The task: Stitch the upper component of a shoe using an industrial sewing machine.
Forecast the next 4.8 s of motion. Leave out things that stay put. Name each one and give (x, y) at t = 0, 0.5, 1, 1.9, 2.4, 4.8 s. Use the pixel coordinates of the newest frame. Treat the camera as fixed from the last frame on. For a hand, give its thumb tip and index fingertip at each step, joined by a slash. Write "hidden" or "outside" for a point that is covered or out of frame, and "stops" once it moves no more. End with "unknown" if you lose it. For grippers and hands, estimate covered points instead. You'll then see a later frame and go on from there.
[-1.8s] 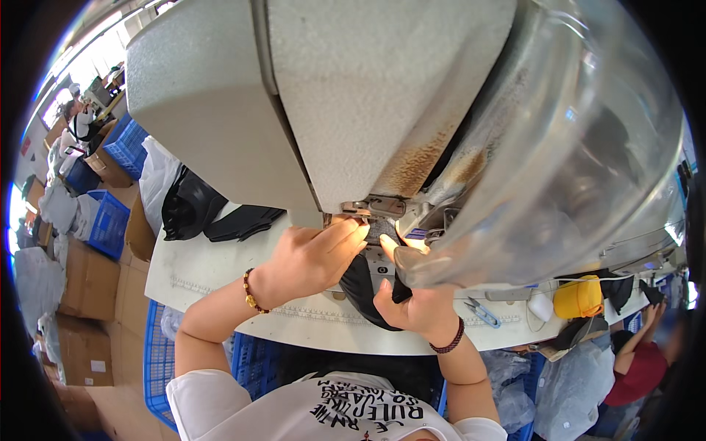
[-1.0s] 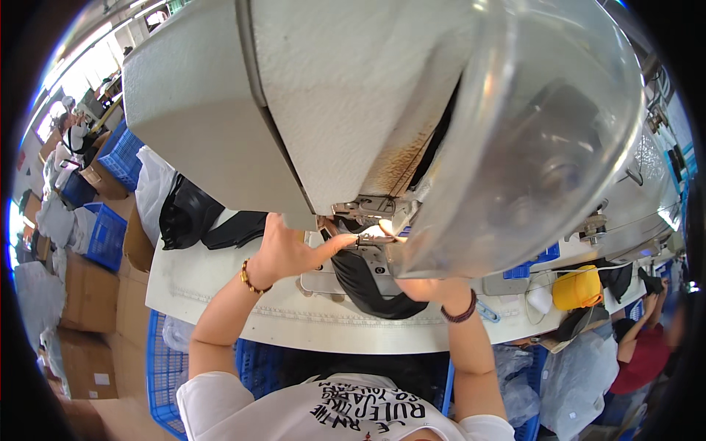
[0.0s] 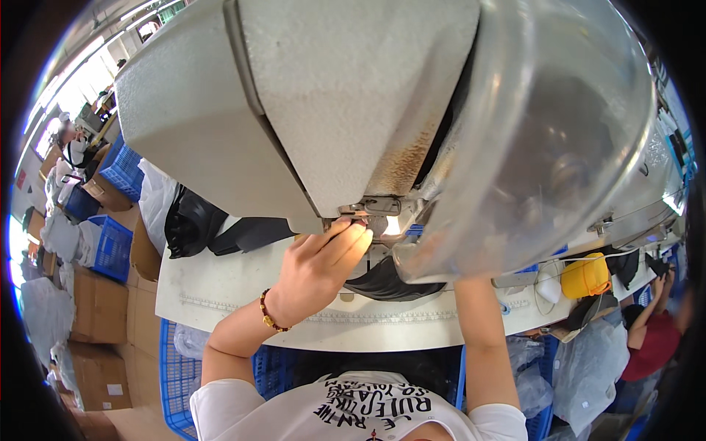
black shoe upper: (383, 276) (390, 282) (377, 278) (363, 269) (379, 283) (366, 254)
left hand: (345, 256)/(364, 236) (355, 253)/(370, 231) (343, 256)/(357, 231) (337, 268)/(356, 247) (364, 273)/(377, 251) (349, 256)/(369, 239)
right hand: (406, 239)/(394, 218) (407, 224)/(391, 205) (379, 252)/(384, 247) (389, 266)/(384, 254) (420, 256)/(411, 245) (442, 232)/(406, 228)

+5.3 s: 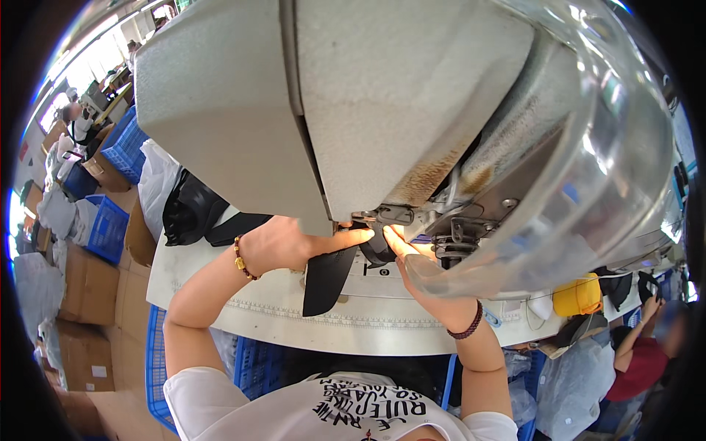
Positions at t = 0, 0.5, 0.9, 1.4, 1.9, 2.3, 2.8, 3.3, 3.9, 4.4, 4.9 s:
black shoe upper: (366, 249) (377, 255) (384, 241) (383, 238) (378, 234) (378, 237) (373, 270) (361, 272) (373, 265) (376, 268) (386, 268)
left hand: (332, 242)/(368, 234) (344, 297)/(367, 255) (360, 270)/(375, 246) (365, 274)/(377, 251) (357, 263)/(368, 247) (348, 255)/(363, 239) (356, 246)/(362, 234) (318, 263)/(350, 235) (338, 265)/(361, 246) (351, 262)/(367, 241) (357, 259)/(371, 239)
right hand: (399, 265)/(395, 235) (377, 290)/(376, 279) (369, 297)/(363, 291) (411, 271)/(407, 260) (400, 263)/(388, 243) (390, 264)/(388, 248) (392, 256)/(388, 240) (400, 264)/(400, 247) (385, 262)/(389, 248) (386, 262)/(387, 249) (403, 264)/(400, 232)

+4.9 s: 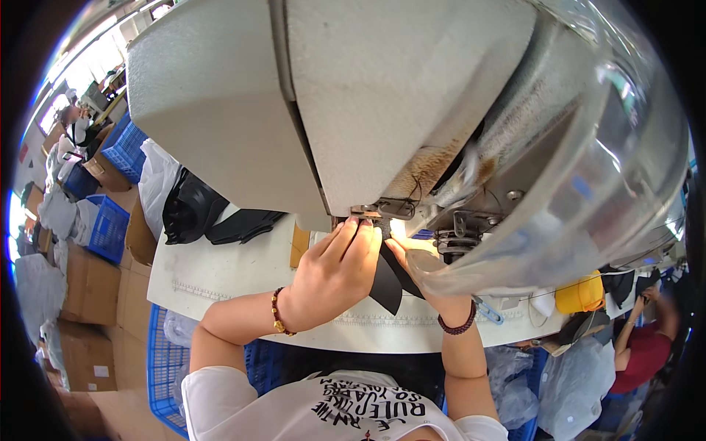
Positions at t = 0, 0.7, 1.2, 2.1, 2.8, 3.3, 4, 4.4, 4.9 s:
black shoe upper: (386, 265) (345, 245) (378, 253) (370, 244) (306, 245) (299, 247) (333, 251) (324, 242) (368, 231)
left hand: (357, 256)/(370, 236) (325, 237)/(339, 218) (375, 284)/(371, 244) (348, 268)/(362, 237) (357, 285)/(368, 269) (358, 293)/(358, 283) (386, 286)/(383, 280) (370, 277)/(381, 252) (357, 271)/(375, 244)
right hand: (404, 261)/(401, 229) (348, 290)/(355, 255) (406, 251)/(404, 228) (405, 233)/(405, 227) (398, 254)/(400, 248) (399, 256)/(400, 249) (413, 232)/(415, 221) (402, 255)/(406, 231) (406, 258)/(410, 237)

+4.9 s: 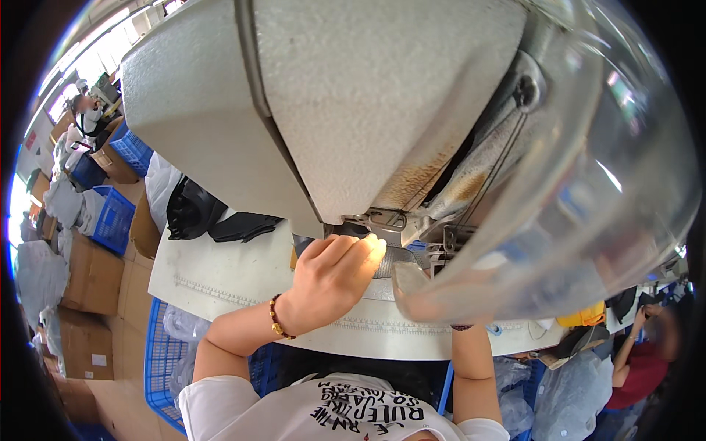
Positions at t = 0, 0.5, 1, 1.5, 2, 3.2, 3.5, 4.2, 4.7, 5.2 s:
black shoe upper: (370, 237) (383, 247) (364, 235) (398, 269) (392, 279) (374, 272) (381, 272) (386, 272) stops
left hand: (357, 276)/(376, 250) (345, 265)/(364, 246) (364, 278)/(382, 250) (365, 276)/(374, 268) (359, 275)/(380, 252) (332, 260)/(356, 236) (348, 280)/(366, 256) (335, 264)/(350, 255) (335, 281)/(352, 273) (336, 284)/(351, 278)
right hand: (407, 266)/(411, 245) (413, 273)/(422, 275) (390, 293)/(387, 271) (420, 267)/(425, 237) (410, 276)/(406, 253) (399, 285)/(402, 268) (401, 284)/(403, 271) (410, 291)/(427, 251) (413, 290)/(411, 271) (412, 294)/(408, 280)

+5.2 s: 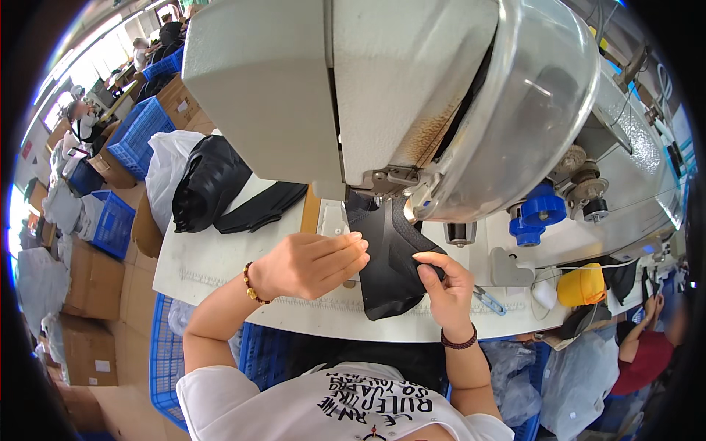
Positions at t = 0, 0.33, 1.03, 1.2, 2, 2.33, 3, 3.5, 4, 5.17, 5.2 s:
black shoe upper: (392, 254) (393, 256) (394, 257) (398, 258) (386, 218) (390, 217) (385, 212) (503, 250) (411, 280) (177, 201) (189, 194)
left hand: (345, 262)/(360, 255) (346, 248)/(359, 243) (345, 234)/(356, 226) (347, 224)/(359, 217) (349, 232)/(363, 218) (367, 242)/(374, 220) (367, 239)/(369, 223) (417, 319)/(442, 284) (387, 302)/(424, 262) (172, 208)/(182, 213) (179, 204)/(188, 213)
right hand: (419, 269)/(414, 257) (419, 255)/(416, 247) (423, 240)/(429, 226) (424, 236)/(429, 224) (416, 262)/(398, 235) (424, 249)/(425, 233) (418, 240)/(421, 219) (532, 265)/(534, 242) (466, 302)/(468, 291) (258, 236)/(264, 191) (266, 249)/(268, 203)

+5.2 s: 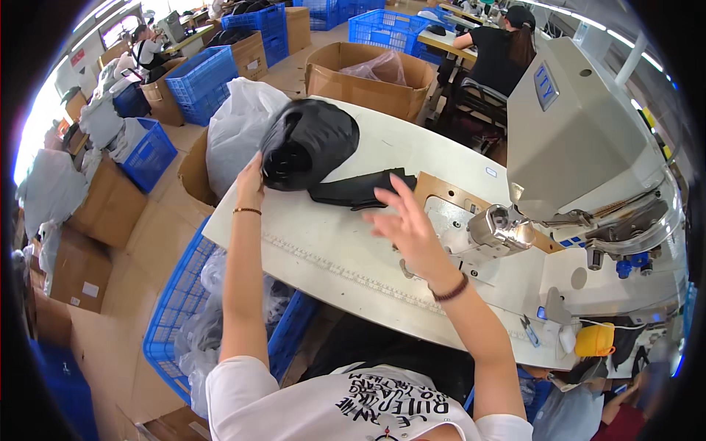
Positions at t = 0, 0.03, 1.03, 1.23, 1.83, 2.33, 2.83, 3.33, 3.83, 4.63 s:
left hand: (269, 153)/(275, 163) (274, 153)/(277, 165) (435, 246)/(442, 226) (453, 335)/(462, 331) (424, 359)/(408, 356) (441, 385)/(449, 370) (449, 410)/(452, 405) (440, 362)/(429, 358) (440, 372)/(422, 376) (461, 405)/(447, 400)
right hand: (397, 216)/(408, 178) (398, 231)/(408, 190) (510, 384)/(512, 377) (483, 396)/(481, 393) (456, 410)/(442, 404) (447, 427)/(451, 418) outside/(442, 440) (448, 424)/(447, 418) (456, 406)/(441, 400) unknown

